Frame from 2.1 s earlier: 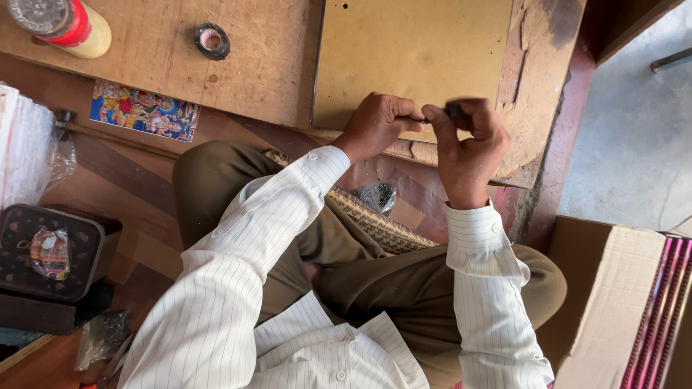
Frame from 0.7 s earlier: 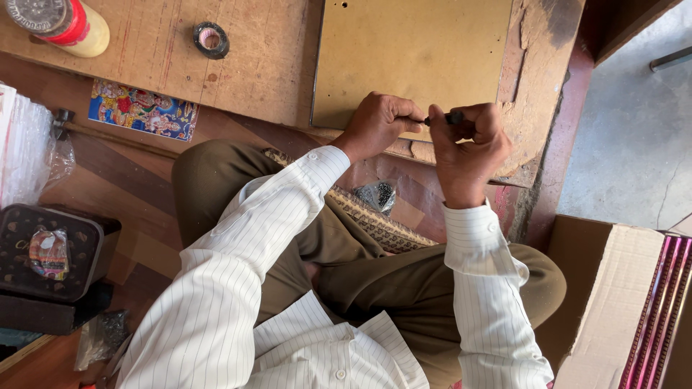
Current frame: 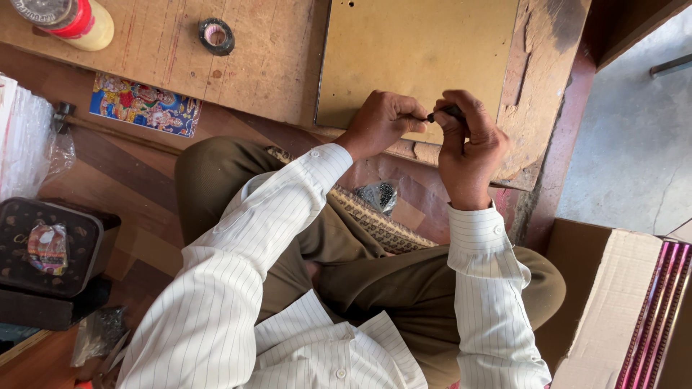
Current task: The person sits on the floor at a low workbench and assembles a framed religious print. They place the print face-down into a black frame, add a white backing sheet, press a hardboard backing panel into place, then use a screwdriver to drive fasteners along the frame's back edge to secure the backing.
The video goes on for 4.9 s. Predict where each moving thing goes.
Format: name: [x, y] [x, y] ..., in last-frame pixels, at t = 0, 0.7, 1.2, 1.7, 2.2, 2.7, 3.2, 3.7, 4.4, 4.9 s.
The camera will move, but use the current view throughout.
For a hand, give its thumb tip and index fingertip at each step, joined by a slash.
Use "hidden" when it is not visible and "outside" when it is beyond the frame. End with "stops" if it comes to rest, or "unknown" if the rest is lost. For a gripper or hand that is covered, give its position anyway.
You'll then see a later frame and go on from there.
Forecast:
picture frame with tan hardboard backing: [415, 50] [415, 50] [415, 50] [415, 50] [421, 38] [399, 36] [380, 39] [381, 44] [379, 51] [379, 51]
black-handled screwdriver: [441, 115] [443, 114] [442, 116] [478, 116] [514, 145] [434, 168] [419, 207] [420, 211] [405, 193] [413, 209]
left hand: [425, 127]/[425, 119] [424, 127]/[426, 120] [424, 127]/[423, 118] [425, 122]/[429, 113] [339, 57]/[322, 40] [312, 16]/outside [383, 132]/[398, 70] [383, 135]/[400, 71] [389, 155]/[393, 146] [402, 184]/[407, 177]
right hand: [445, 112]/[452, 95] [440, 112]/[448, 105] [442, 111]/[448, 95] [506, 108]/[517, 92] [493, 136]/[496, 137] [407, 166]/[409, 164] [387, 197]/[390, 199] [387, 199]/[391, 199] [393, 194]/[394, 194] [413, 181]/[407, 182]

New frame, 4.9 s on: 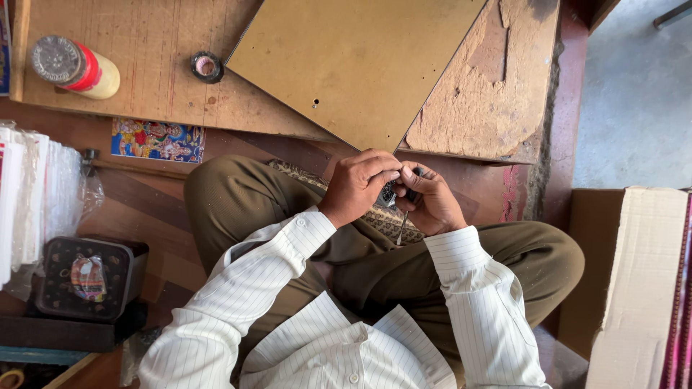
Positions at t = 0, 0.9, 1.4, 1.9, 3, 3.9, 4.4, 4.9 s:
black-handled screwdriver: [411, 197] [423, 190] [424, 186] [441, 162] [410, 123] [402, 118] stops
left hand: [395, 173]/[397, 165] [387, 135]/[388, 132] [386, 130]/[388, 128] [388, 130]/[389, 129] [379, 130]/[386, 134] [398, 132]/[397, 124] [403, 132]/[400, 130] [404, 130]/[401, 128]
right hand: [406, 169]/[401, 171] [422, 157]/[416, 157] [440, 158]/[432, 148] [446, 148]/[455, 129] [410, 124]/[426, 90] [400, 118]/[409, 79] [405, 116]/[415, 90] [410, 108]/[420, 83]

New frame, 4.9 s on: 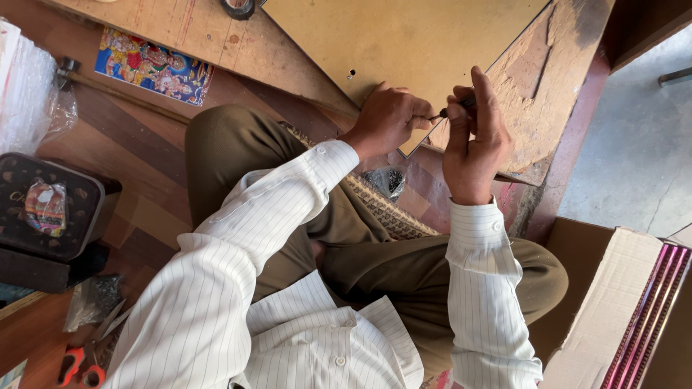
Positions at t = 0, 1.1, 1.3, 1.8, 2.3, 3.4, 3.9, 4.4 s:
black-handled screwdriver: [450, 110] [453, 115] [454, 106] [451, 112] [452, 105] [451, 114] [451, 117] [489, 124]
left hand: [432, 124]/[429, 121] [434, 126]/[431, 123] [435, 124]/[431, 121] [435, 125]/[431, 122] [435, 123]/[430, 122] [432, 127]/[428, 123] [433, 126]/[429, 123] [432, 104]/[431, 96]
right hand: [457, 102]/[477, 79] [448, 107]/[457, 96] [444, 97]/[462, 90] [448, 102]/[462, 96] [448, 95]/[462, 89] [447, 107]/[459, 104] [454, 113]/[458, 95] [489, 120]/[508, 100]

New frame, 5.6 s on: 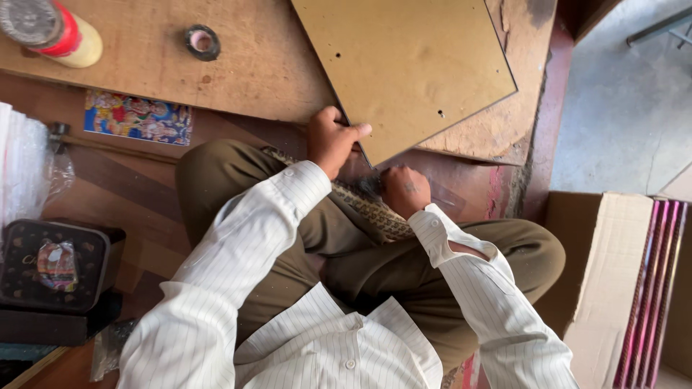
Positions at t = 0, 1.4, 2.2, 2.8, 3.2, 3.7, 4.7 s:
picture frame with tan hardboard backing: [402, 49] [395, 25] [405, 32] stops
black-handled screwdriver: hidden [439, 167] [435, 131] [421, 133] [425, 129] [427, 123] [449, 117]
left hand: [366, 125]/[357, 122] [381, 127]/[381, 121] [385, 124]/[391, 122] [385, 124]/[391, 122] [385, 126]/[390, 125] [382, 125]/[391, 123] [400, 121]/[404, 120]
right hand: [382, 187]/[385, 186] [418, 161]/[416, 154] [411, 128]/[411, 120] [407, 132]/[406, 125] [407, 130]/[408, 124] [405, 126]/[408, 124] [445, 114]/[462, 77]

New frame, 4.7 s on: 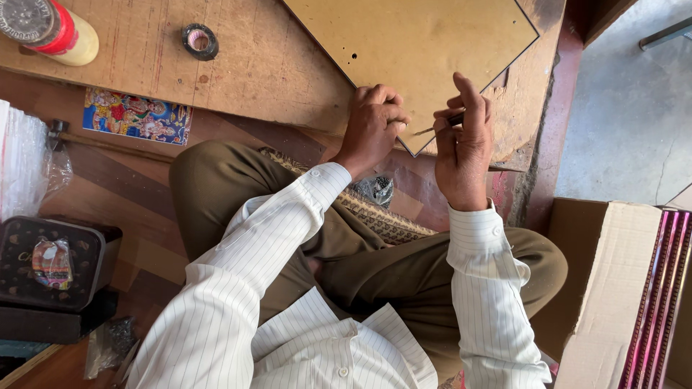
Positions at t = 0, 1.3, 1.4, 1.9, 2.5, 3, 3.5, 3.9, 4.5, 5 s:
black-handled screwdriver: [449, 122] [441, 106] [439, 106] [439, 105] [443, 100] [442, 105] [437, 102] [437, 106] [435, 103] [432, 103]
left hand: [400, 124]/[404, 123] [401, 125]/[406, 124] [402, 123]/[405, 123] [423, 120]/[425, 114] [423, 121]/[423, 115] stops
right hand: [444, 118]/[463, 81] [432, 102]/[460, 71] [430, 102]/[457, 70] [439, 102]/[454, 74] [437, 97]/[457, 80] [427, 96]/[446, 75] [431, 94]/[450, 84] [435, 96]/[455, 87] [437, 97]/[448, 74] [437, 97]/[443, 72]

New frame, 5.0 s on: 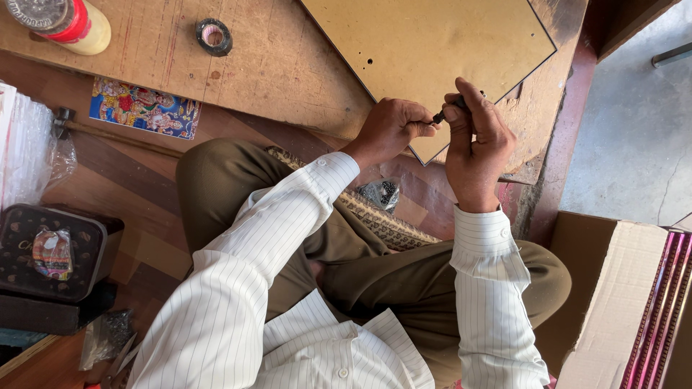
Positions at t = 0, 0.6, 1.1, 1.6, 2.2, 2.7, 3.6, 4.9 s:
right hand: [452, 106]/[461, 82] [447, 111]/[456, 98] [453, 111]/[460, 96] [456, 107]/[465, 91] [459, 108]/[467, 101] [456, 111]/[467, 92] [452, 110]/[453, 86] [447, 112]/[458, 107]

